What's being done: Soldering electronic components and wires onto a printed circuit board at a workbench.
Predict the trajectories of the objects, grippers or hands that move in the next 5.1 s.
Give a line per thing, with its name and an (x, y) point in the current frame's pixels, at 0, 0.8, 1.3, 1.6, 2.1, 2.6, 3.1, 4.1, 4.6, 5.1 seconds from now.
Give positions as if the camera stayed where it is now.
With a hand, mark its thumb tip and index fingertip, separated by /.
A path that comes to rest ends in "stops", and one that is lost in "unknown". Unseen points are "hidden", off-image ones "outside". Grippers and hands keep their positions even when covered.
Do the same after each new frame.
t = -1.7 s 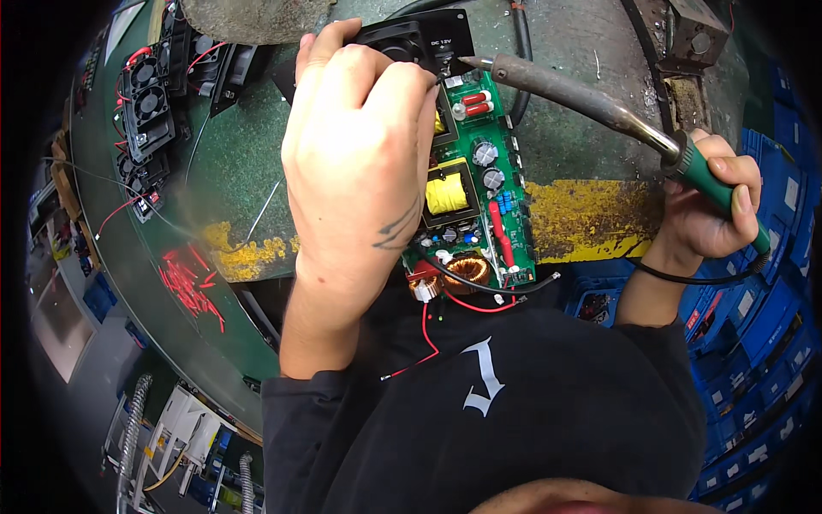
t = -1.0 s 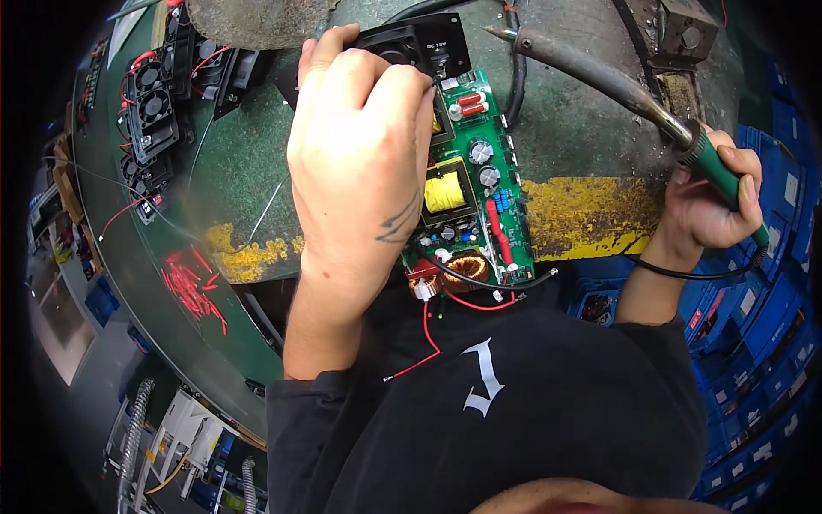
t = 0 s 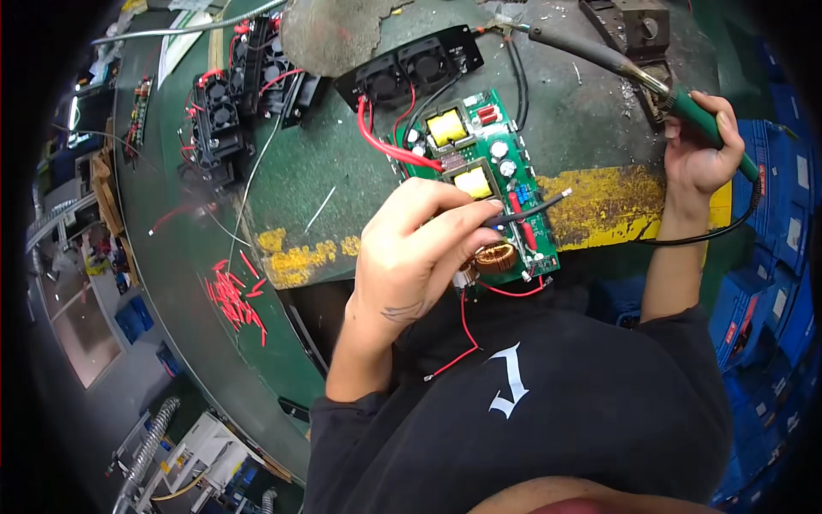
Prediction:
green-handled soldering iron: (649, 81) (647, 83) (650, 84) (650, 86) (650, 111) (618, 110) stops
black dual-fan panel: (408, 69) (413, 61) (438, 68) (448, 70) stops
left hand: (482, 237)/(490, 209) (466, 112)/(459, 99) (438, 110)/(432, 96) (443, 114)/(435, 104) (450, 117)/(444, 115) (448, 117)/(444, 115) (451, 116)/(446, 115) (450, 110)/(451, 96) (454, 107)/(450, 103) (446, 106)/(447, 107)
right hand: (723, 119)/(689, 88) (723, 121)/(691, 90) (725, 125)/(692, 91) (728, 133)/(696, 96) (736, 148)/(703, 118) (709, 129)/(670, 106) (703, 124)/(666, 106) stops

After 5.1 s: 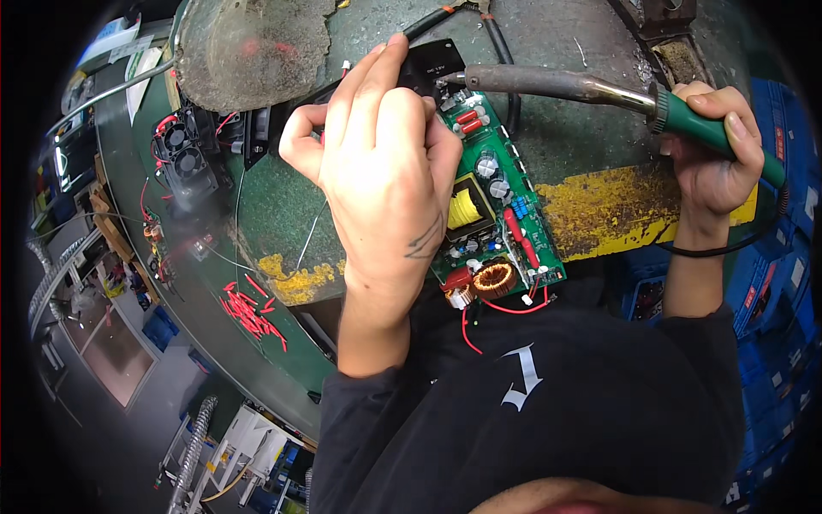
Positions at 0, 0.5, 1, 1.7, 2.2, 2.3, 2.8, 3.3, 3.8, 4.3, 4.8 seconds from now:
left hand: (423, 115)/(422, 119) (428, 115)/(425, 118) (428, 116)/(423, 118) (428, 113)/(422, 115) (428, 106)/(423, 98) stops

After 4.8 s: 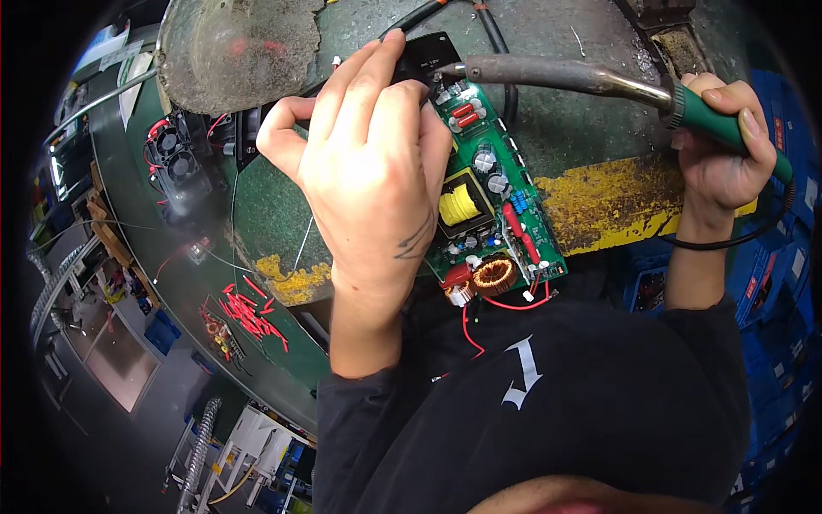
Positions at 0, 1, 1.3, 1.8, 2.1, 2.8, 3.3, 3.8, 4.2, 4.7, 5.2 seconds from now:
green-handled soldering iron: (646, 94) (682, 47) (682, 46) (680, 45) (684, 48) (665, 10) outside outside outside outside outside
green circuit board with wires: (477, 204) (477, 204) (477, 204) (477, 204) (477, 204) (456, 231) (313, 333) (253, 511) (211, 419) (259, 427) (259, 427)
black dual-fan panel: (407, 62) (408, 63) (408, 62) (408, 59) (389, 78) (414, 92) (238, 293) (229, 363) (228, 383) (228, 396) (228, 396)
green circuit board with wires: (221, 337) (221, 337) (221, 337) (221, 337) (221, 337) (221, 337) (221, 337) (221, 337) (221, 337) (286, 391) (288, 401)
black dual-fan panel: hidden hidden hidden hidden hidden (259, 399) (259, 399) (259, 399) (259, 399) (259, 399) (275, 416)
left hand: (422, 102)/(414, 93) (424, 102)/(417, 92) (425, 102)/(417, 92) (425, 102)/(416, 95) (432, 161)/(401, 134) (416, 256)/(391, 264) (276, 375)/(258, 388) (201, 414)/(199, 417) (190, 360)/(191, 365) (262, 379)/(264, 382) (283, 397)/(286, 397)
right hand: (754, 122)/(710, 90) (769, 123)/(737, 74) (766, 118)/(735, 72) (766, 117)/(734, 69) (762, 112)/(729, 64) (760, 88)/(728, 47) (754, 60)/(724, 22) unknown

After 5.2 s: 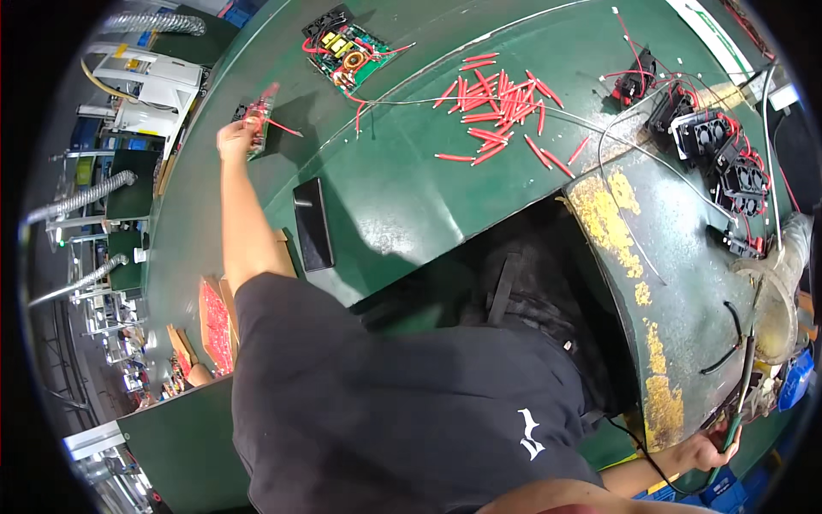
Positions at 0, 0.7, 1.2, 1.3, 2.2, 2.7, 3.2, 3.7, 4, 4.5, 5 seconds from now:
green-handled soldering iron: (744, 385) (714, 413) (679, 474) (682, 466) (740, 418) (734, 405) (731, 405) (735, 398) (732, 399) (730, 404) (730, 406)
green circuit board with wires: (254, 128) (648, 35) (711, 395) (687, 372) (661, 302) (651, 301) stops
black dual-fan panel: (240, 116) (507, 210) (766, 401) (754, 382) (738, 325) (734, 316) stops
long silver solder wire: (533, 105) (533, 105) (533, 105) (533, 105) (533, 105) (607, 120) (441, 56) (177, 58) (234, 168) (572, 128) (606, 193)
left hand: (257, 119)/(255, 124) outside (709, 386)/(733, 382) (675, 363)/(701, 361) (619, 270)/(646, 269) (546, 105)/(556, 96) (336, 63)/(343, 56) (176, 73)/(172, 66) unknown
right hand: (731, 447)/(739, 424) (690, 477)/(702, 458) outside/(657, 507) outside/(661, 501) (720, 468)/(734, 443) (720, 455)/(731, 432) stops

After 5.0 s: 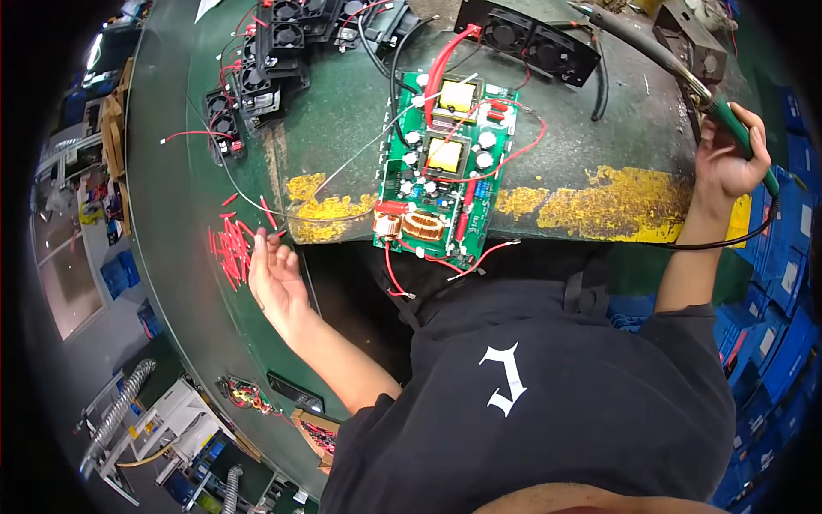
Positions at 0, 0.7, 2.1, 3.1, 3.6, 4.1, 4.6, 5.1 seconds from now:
green-handled soldering iron: (691, 81) (690, 83) (664, 160) (660, 160) (668, 156) (669, 157) (727, 166) (748, 129)
long silver solder wire: (353, 157) (421, 126) (525, 89) (522, 94) (530, 84) (526, 84) (447, 216) (400, 207)
left hand: (255, 239)/(263, 230) (387, 153)/(380, 147) (497, 107)/(511, 94) (496, 124)/(514, 101) (510, 109)/(529, 89) (506, 110)/(526, 88) (414, 168)/(423, 147) (336, 184)/(334, 171)
right hand: (755, 137)/(730, 100) (753, 135)/(726, 98) (726, 201)/(702, 174) (725, 204)/(702, 176) (730, 205)/(707, 175) (732, 204)/(709, 174) (770, 238)/(759, 203) (786, 193)/(771, 160)

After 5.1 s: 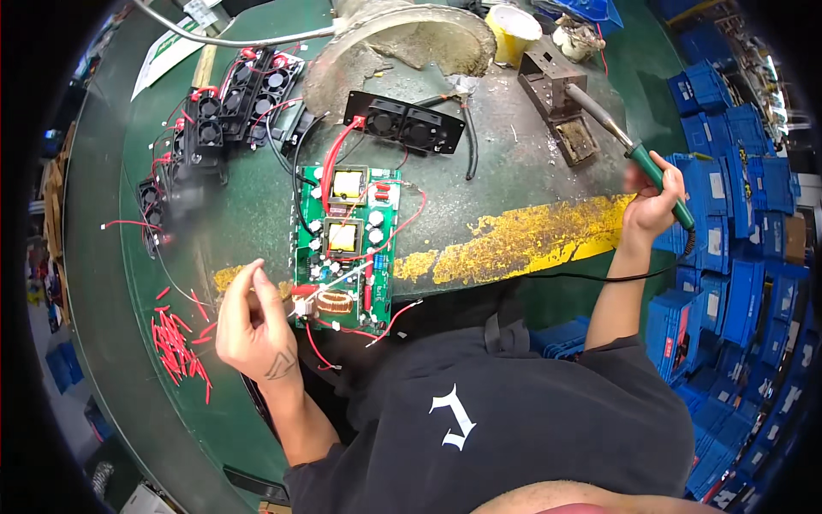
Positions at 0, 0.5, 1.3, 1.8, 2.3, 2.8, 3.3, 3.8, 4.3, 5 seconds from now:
green-handled soldering iron: (622, 135) (576, 105) stops
black dual-fan panel: (405, 123) (405, 123) (405, 123) (422, 129) (412, 126) (412, 126) (417, 140) stops
long silver solder wire: (315, 290) (285, 289) (228, 237) (221, 236) stops
black-handled cutting pliers: (460, 102) (460, 102) (460, 102) (464, 102) (479, 150) (487, 162) (484, 214) (465, 179) (466, 172) (467, 171)
left hand: (257, 273)/(254, 262) (221, 291)/(221, 281) (216, 253)/(207, 237) (409, 118)/(427, 96) (404, 127)/(417, 108) (420, 130)/(432, 104) (418, 154)/(429, 125) (408, 153)/(417, 121) stops
right hand: (670, 171)/(649, 151) (588, 147)/(597, 128) (577, 159)/(574, 144) (474, 152)/(496, 147) (525, 176)/(543, 161) (498, 223)/(511, 157) (532, 256)/(499, 219) (519, 219)/(474, 204) (523, 208)/(479, 206) (522, 205)/(481, 204)

